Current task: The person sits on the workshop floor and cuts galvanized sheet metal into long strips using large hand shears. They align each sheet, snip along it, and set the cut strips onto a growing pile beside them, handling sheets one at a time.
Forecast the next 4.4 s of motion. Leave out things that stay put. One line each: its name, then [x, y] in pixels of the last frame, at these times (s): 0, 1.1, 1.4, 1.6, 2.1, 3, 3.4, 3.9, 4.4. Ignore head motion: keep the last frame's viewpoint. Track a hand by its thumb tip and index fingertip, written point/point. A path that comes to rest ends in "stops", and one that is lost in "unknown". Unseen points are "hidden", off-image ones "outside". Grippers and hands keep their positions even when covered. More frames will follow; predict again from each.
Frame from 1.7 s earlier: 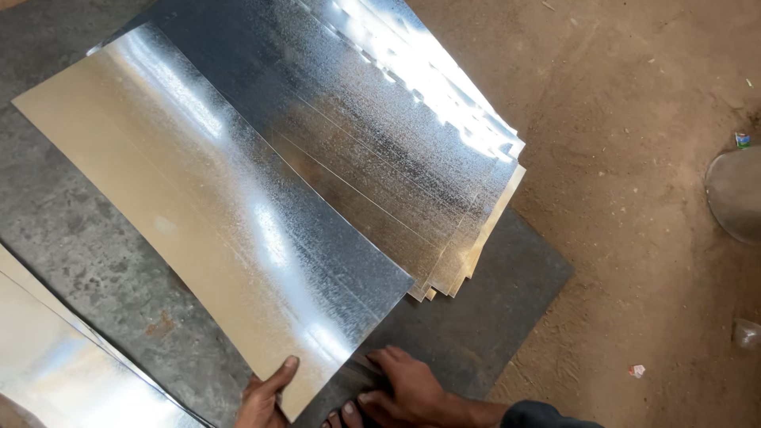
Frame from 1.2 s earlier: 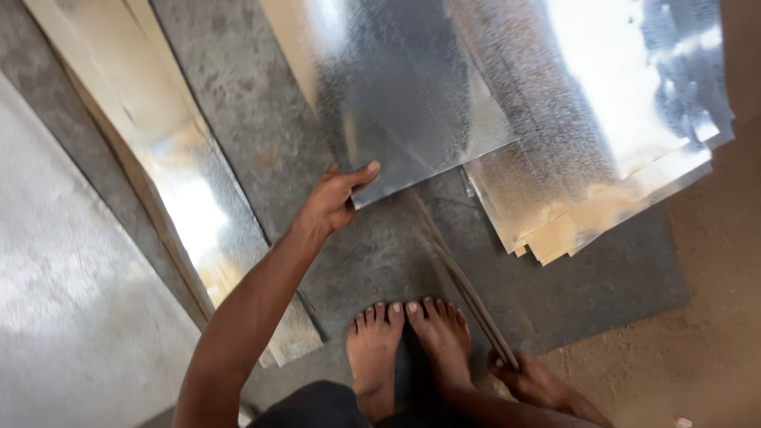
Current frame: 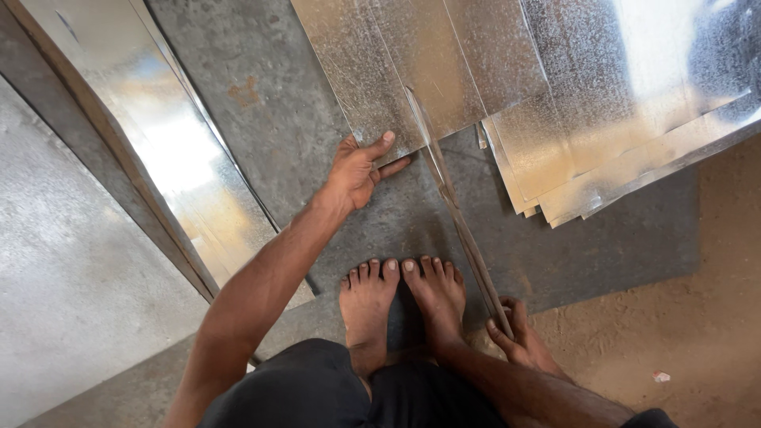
large metal hand shears: [452, 208] [467, 179] [477, 180] [482, 169] [500, 75] outside outside outside [459, 25]
galvanized metal sheet: [419, 65] [431, 51] [443, 75] [447, 64] [462, 26] outside outside outside outside
left hand: [389, 135]/[388, 124] [417, 160]/[417, 154] [440, 211]/[439, 201] [410, 130]/[410, 123] [439, 142]/[439, 138] [446, 121]/[444, 137] [442, 113]/[452, 116] [451, 123]/[464, 130] [47, 60]/[221, 29]
right hand: [488, 320]/[491, 318] [505, 299]/[512, 310] [526, 312]/[523, 304] [522, 303]/[536, 320] [559, 293]/[542, 262] [551, 264]/[544, 225] [539, 235]/[536, 181] [524, 157]/[522, 131] [524, 215]/[537, 201]

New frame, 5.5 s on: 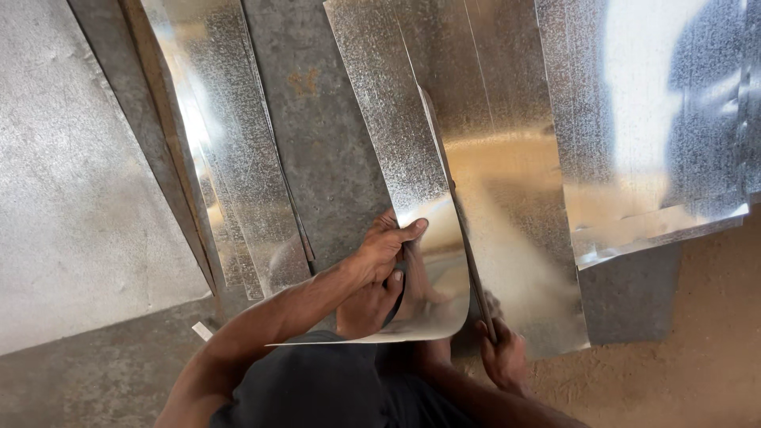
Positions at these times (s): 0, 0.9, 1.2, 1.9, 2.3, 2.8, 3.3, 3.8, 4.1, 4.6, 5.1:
large metal hand shears: [460, 220] [446, 172] [441, 153] [407, 170] [407, 170] [407, 170] [426, 229] [464, 262] [460, 234] [454, 229] [450, 227]
galvanized metal sheet: [487, 172] [484, 171] [505, 187] [505, 187] [505, 186] [464, 138] [405, 75] [405, 55] [414, 86] [415, 95] [409, 90]
galvanized metal strip: hidden hidden [412, 198] [242, 143] [228, 129] [222, 126] stops
left hand: [425, 219]/[425, 212] [428, 248]/[432, 237] [426, 257]/[432, 246] [219, 68]/[201, 75] [215, 92]/[142, 53] [384, 213]/[432, 226] [389, 173]/[395, 171] [399, 122]/[395, 109] [408, 160]/[404, 150] stops
right hand: [481, 324]/[488, 330] [471, 290]/[475, 269] [471, 265]/[472, 258] [437, 310]/[458, 288] [544, 304]/[580, 292] [586, 202]/[574, 190] [416, 267]/[442, 237] [481, 365]/[491, 336] [474, 341]/[476, 324] [472, 334]/[470, 326] [465, 330]/[473, 353]

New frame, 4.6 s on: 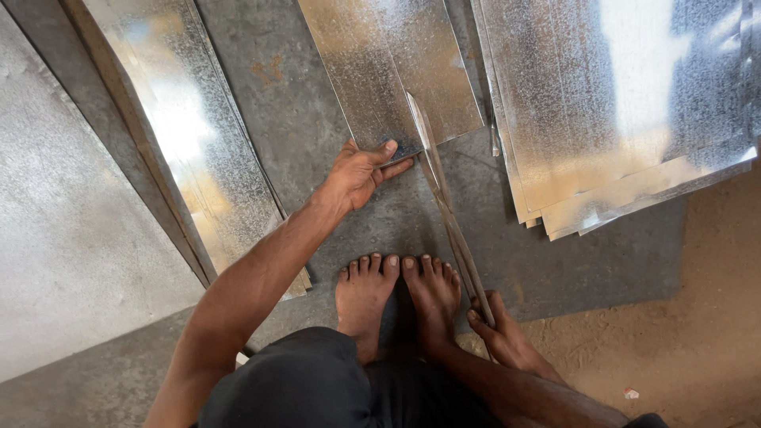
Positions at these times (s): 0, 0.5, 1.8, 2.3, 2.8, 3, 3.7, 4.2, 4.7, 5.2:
large metal hand shears: [446, 208] [442, 207] [446, 205] [444, 195] [439, 185] [440, 184] [428, 140] [416, 101] [417, 140] [457, 214]
galvanized metal sheet: [392, 71] [385, 66] [402, 117] [399, 113] [405, 122] [407, 121] [408, 115] [415, 115] [429, 104] [444, 147]
left hand: [392, 144]/[389, 132] [390, 141]/[386, 132] [409, 202]/[411, 197] [414, 211]/[419, 208] [401, 186]/[403, 182] [404, 182]/[406, 180] [412, 202]/[412, 203] [415, 203]/[417, 211] [304, 160]/[332, 179] [366, 206]/[400, 221]
right hand: [474, 313]/[473, 304] [467, 308]/[478, 330] [473, 326]/[472, 307] [476, 307]/[473, 310] [472, 315]/[473, 303] [472, 302]/[486, 313] [465, 279]/[469, 261] [454, 235]/[455, 216] [446, 226]/[458, 214] [488, 314]/[497, 320]

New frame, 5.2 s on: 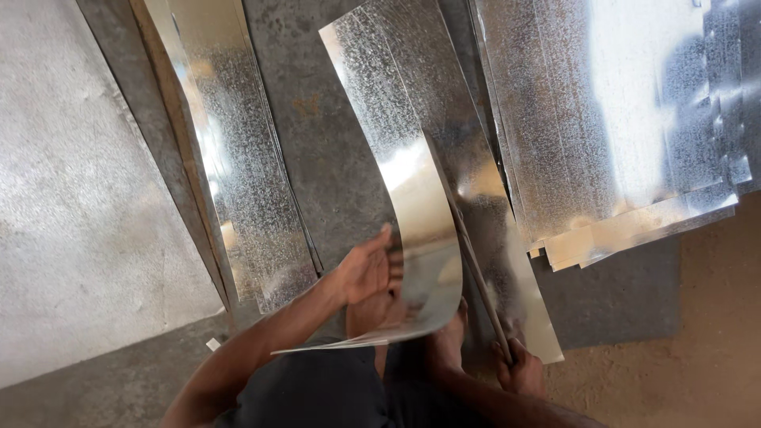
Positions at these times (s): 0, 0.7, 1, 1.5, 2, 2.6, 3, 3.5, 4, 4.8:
large metal hand shears: [466, 244] [459, 217] [454, 205] [448, 187] [444, 188] [417, 184] stops
galvanized metal sheet: [458, 178] [453, 183] [452, 185] [462, 192] [480, 204] [478, 208] [470, 192] [378, 146] [482, 205] [508, 67]
galvanized metal strip: hidden hidden hidden hidden [400, 200] [227, 155] [214, 133] stops
left hand: [384, 227]/[414, 244] [433, 238]/[434, 230] [436, 248]/[437, 241] [437, 264]/[441, 259] [422, 251]/[421, 252] [230, 92]/[211, 87] [361, 220]/[354, 203] [412, 230]/[411, 232] [429, 258]/[435, 258] [398, 233]/[405, 234]
right hand: [495, 346]/[504, 354] [493, 328]/[499, 335] [493, 326]/[489, 322] [484, 303]/[488, 290] [468, 275]/[478, 263] [507, 313]/[548, 290] [531, 295]/[538, 295] [423, 242]/[425, 211] [555, 304]/[552, 302] [552, 76]/[548, 72]

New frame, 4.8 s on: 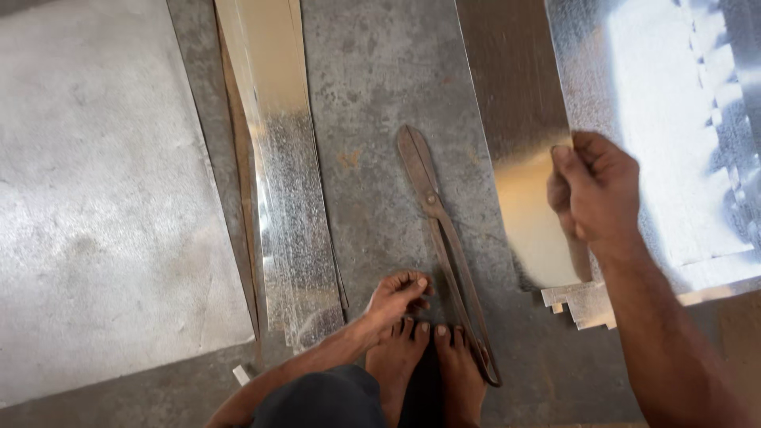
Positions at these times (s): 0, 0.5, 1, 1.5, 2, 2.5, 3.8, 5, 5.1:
large metal hand shears: [444, 235] [444, 235] [444, 235] [444, 235] [444, 235] [444, 235] [479, 324] [488, 300] [488, 299]
galvanized metal sheet: [523, 137] [497, 206] [552, 38] [390, 158] [267, 159] [297, 182] stops
wide galvanized metal sheet: hidden hidden hidden hidden hidden [603, 207] [481, 181] [501, 194] [499, 191]
left hand: [423, 279]/[430, 282] [422, 285]/[428, 289] [400, 268]/[408, 272] [382, 213]/[387, 215] [278, 257]/[269, 251] [338, 274]/[316, 240] [439, 282]/[439, 278] [448, 235]/[446, 227] [447, 235]/[444, 228]
right hand: [559, 144]/[556, 141] [548, 280]/[543, 275] outside [415, 220]/[413, 214] [596, 273]/[675, 268] [653, 277]/[642, 283] [462, 328]/[486, 309] outside outside/[510, 427]

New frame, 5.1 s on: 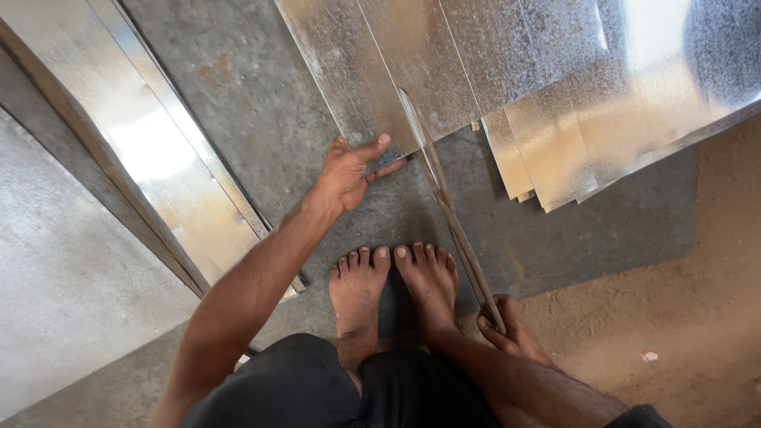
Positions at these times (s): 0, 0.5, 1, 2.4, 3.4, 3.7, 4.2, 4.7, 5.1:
large metal hand shears: [446, 207] [446, 207] [446, 206] [427, 179] [403, 126] [373, 76] [386, 107] [438, 189] [433, 169]
wide galvanized metal sheet: [440, 59] [435, 54] [443, 77] [441, 104] [433, 63] [439, 53] [459, 73] [471, 106] [459, 93]
left hand: [384, 138]/[380, 128] [381, 135]/[376, 124] [404, 190]/[400, 182] [399, 206]/[402, 200] [403, 207]/[406, 203] [405, 219]/[411, 208] [305, 191]/[326, 193] [333, 203]/[378, 209] [393, 172]/[392, 163]
right hand: [480, 319]/[486, 312] [480, 314]/[493, 333] [477, 305]/[486, 313] [483, 307]/[483, 289] [459, 247]/[455, 214] [447, 224]/[446, 191] [448, 203]/[445, 190] [478, 279]/[490, 282] [482, 278]/[483, 273]

